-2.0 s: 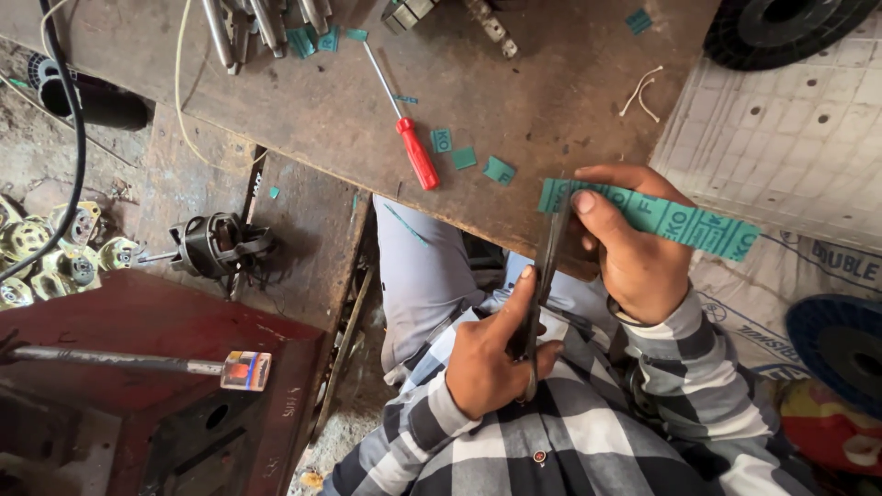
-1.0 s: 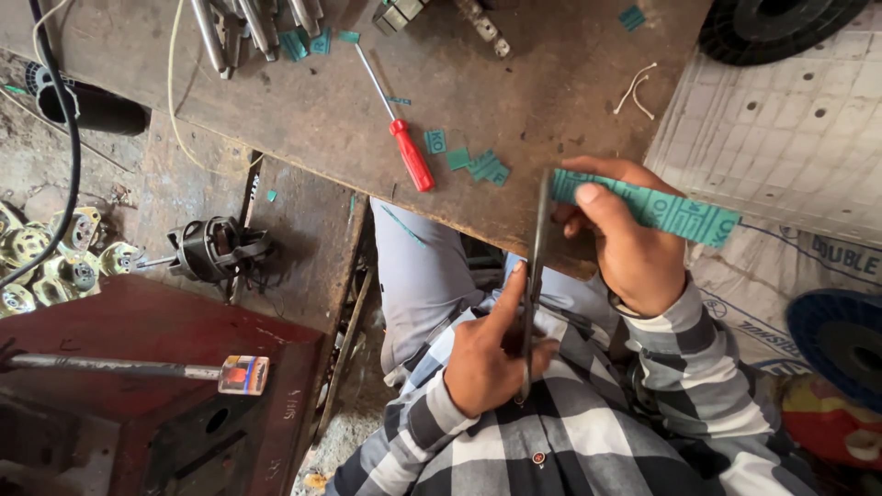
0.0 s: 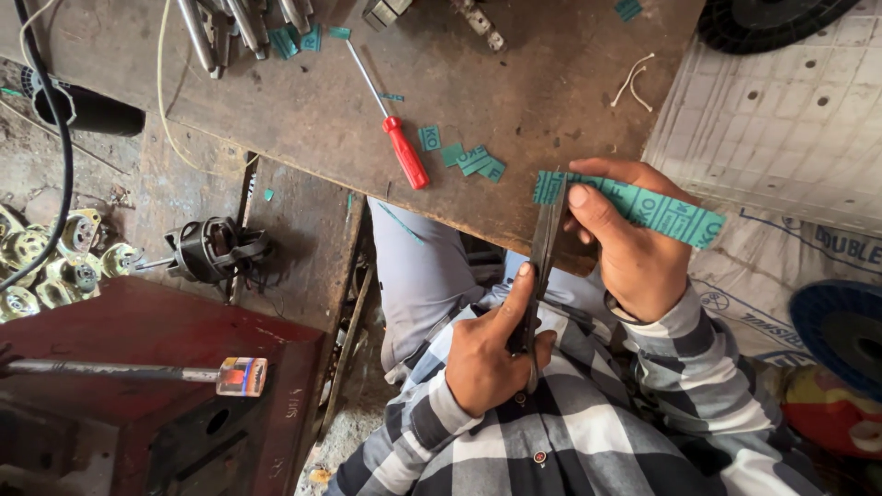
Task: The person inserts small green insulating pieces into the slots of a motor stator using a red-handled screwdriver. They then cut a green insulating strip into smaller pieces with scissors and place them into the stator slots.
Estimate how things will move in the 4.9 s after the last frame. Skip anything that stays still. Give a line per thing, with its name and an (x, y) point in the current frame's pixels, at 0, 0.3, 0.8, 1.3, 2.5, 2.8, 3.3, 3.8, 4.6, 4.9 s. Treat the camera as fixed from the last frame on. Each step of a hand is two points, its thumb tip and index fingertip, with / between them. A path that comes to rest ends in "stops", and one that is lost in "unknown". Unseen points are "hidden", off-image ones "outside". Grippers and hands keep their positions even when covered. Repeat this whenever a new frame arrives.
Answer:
green insulating strip: (631, 204) (645, 203) (625, 197) (633, 196) (622, 191) (603, 185) (597, 185) (609, 185) (581, 184) (582, 185)
left hand: (547, 340)/(525, 262) (546, 343)/(526, 263) (552, 341)/(525, 262) (543, 338)/(524, 262) (544, 339)/(527, 263) (559, 354)/(520, 263) (550, 345)/(525, 263) (545, 341)/(526, 264) (550, 345)/(525, 263) (543, 338)/(526, 265)

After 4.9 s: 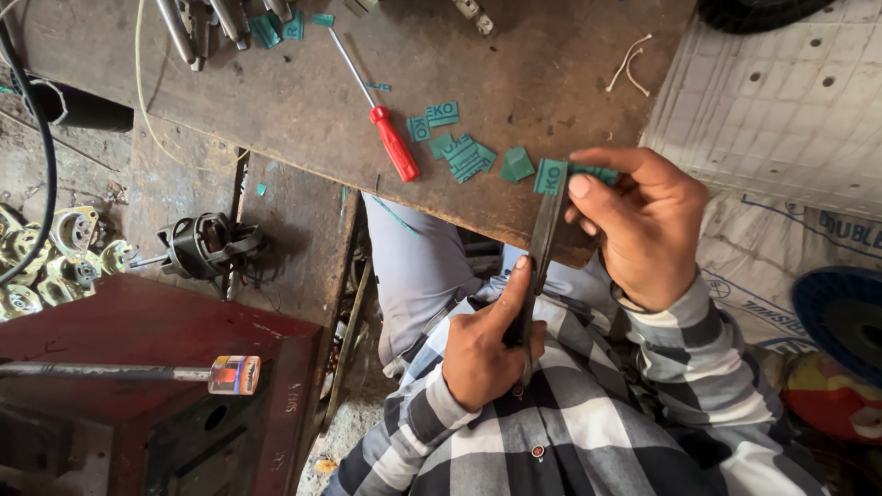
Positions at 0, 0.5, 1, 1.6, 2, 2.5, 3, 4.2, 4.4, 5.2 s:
metal scissors: (536, 276) (535, 278) (537, 274) (538, 272) (534, 271) (528, 273) (536, 273) (257, 83) (259, 61) (259, 61)
green insulating strip: (579, 174) (560, 174) (565, 172) (577, 165) (577, 164) (588, 168) (576, 175) (561, 201) (560, 201) (532, 230)
left hand: (542, 331)/(523, 257) (555, 346)/(518, 257) (548, 337)/(522, 255) (544, 328)/(523, 255) (542, 339)/(519, 257) (542, 339)/(507, 255) (545, 327)/(521, 254) (318, 121)/(246, 99) (303, 107)/(278, 81) (523, 245)/(525, 215)
right hand: (580, 182)/(579, 159) (581, 182)/(578, 157) (586, 183)/(584, 160) (582, 179)/(581, 156) (585, 177)/(591, 159) (593, 180)/(599, 152) (584, 191)/(586, 162) (580, 201)/(573, 179) (581, 202)/(572, 179) (549, 228)/(542, 211)

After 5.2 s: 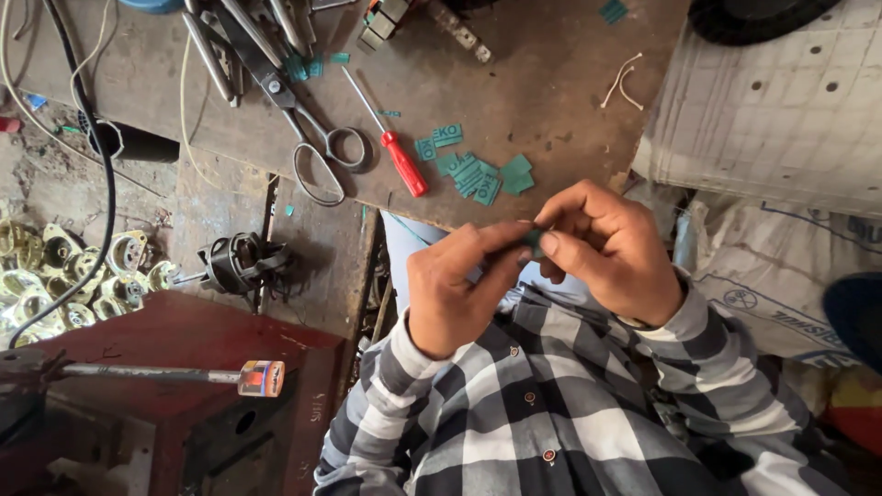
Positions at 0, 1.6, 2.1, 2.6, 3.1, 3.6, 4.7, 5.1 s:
green insulating strip: (533, 241) (446, 204) (449, 220) (481, 250) (573, 226) (467, 159) hidden hidden
motor stator with copper coils: hidden hidden hidden (402, 51) (537, 97) (603, 178) (570, 165) (572, 170)
left hand: (524, 255)/(523, 227) (453, 221)/(431, 186) (456, 235)/(433, 206) (485, 265)/(465, 231) (566, 256)/(563, 200) (472, 186)/(457, 144) (606, 163)/(607, 128) (597, 158)/(607, 127)

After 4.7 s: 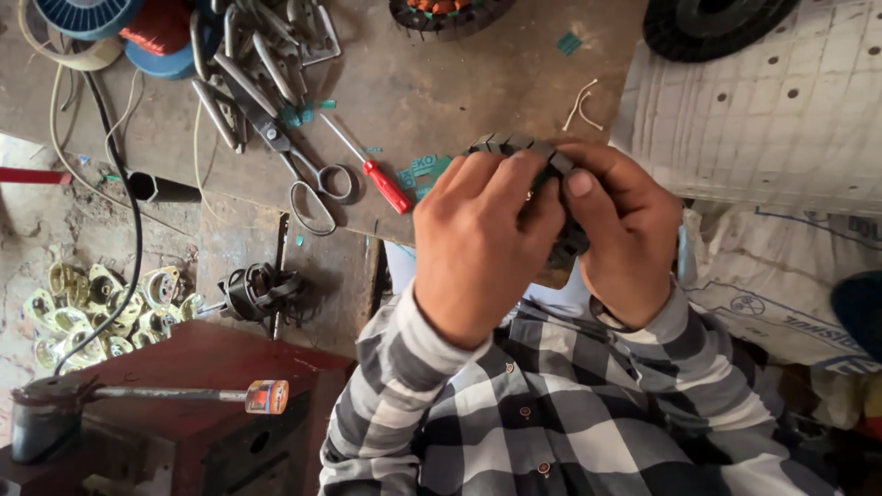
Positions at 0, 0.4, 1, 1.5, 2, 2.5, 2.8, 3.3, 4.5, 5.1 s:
motor stator with copper coils: (531, 186) (532, 191) (544, 188) (537, 186) (529, 190) (524, 196) (514, 197) (505, 193) (526, 194) (529, 189)
small green insulating piece: hidden hidden hidden hidden hidden hidden hidden (501, 239) (505, 161) hidden
left hand: (551, 185)/(545, 153) (544, 180)/(542, 152) (495, 181)/(483, 144) (521, 169)/(516, 120) (519, 164)/(523, 129) (428, 196)/(423, 168) (431, 216)/(423, 183) (473, 221)/(473, 208) (512, 172)/(492, 151) (536, 179)/(526, 156)
right hand: (577, 176)/(559, 151) (582, 174)/(563, 152) (554, 174)/(548, 144) (554, 164)/(552, 136) (545, 164)/(546, 136) (556, 155)/(557, 135) (565, 152)/(564, 124) (522, 234)/(516, 212) (565, 172)/(560, 131) (568, 172)/(559, 137)

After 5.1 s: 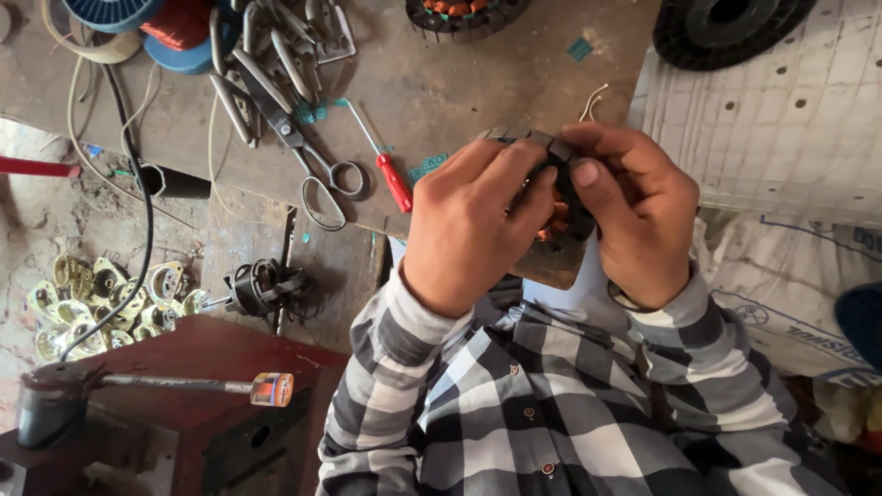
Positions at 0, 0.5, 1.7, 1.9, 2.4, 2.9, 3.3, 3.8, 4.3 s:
motor stator with copper coils: (540, 186) (539, 188) (542, 186) (540, 185) (540, 183) (539, 185) (537, 190) (508, 186) (508, 180)
left hand: (549, 176)/(540, 152) (546, 175)/(542, 150) (502, 179)/(486, 137) (498, 172)/(484, 132) (538, 158)/(542, 121) (536, 153)/(539, 120) (507, 182)/(491, 133) (428, 316)/(412, 307) (451, 301)/(450, 287)
right hand: (580, 171)/(572, 137) (586, 168)/(576, 139) (556, 160)/(566, 124) (560, 158)/(569, 124) (566, 157)/(576, 125) (562, 158)/(575, 130) (567, 158)/(590, 128) (567, 145)/(562, 135) (570, 150)/(558, 150)

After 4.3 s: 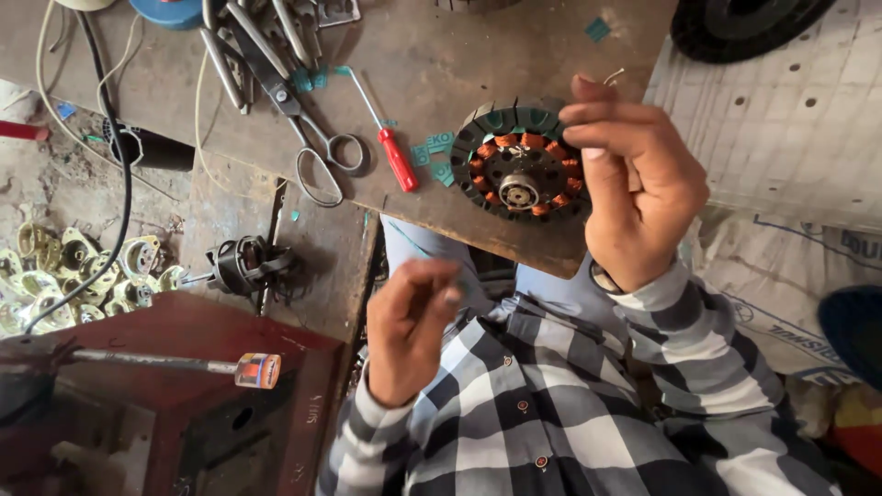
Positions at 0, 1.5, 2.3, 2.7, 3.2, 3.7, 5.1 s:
motor stator with copper coils: (524, 163) (527, 159) (520, 162) (520, 161) (520, 161) (531, 162) (549, 164)
left hand: (454, 287)/(453, 273) (540, 142)/(523, 111) (560, 148)/(549, 135) (561, 162)/(554, 148) (561, 162)/(563, 138) (512, 130)/(504, 100) (548, 129)/(558, 88)
right hand: (591, 134)/(579, 134) (581, 145)/(582, 97) (577, 148)/(573, 109) (582, 150)/(574, 112) (578, 152)/(573, 116) (592, 146)/(591, 112) (578, 134)/(592, 99)

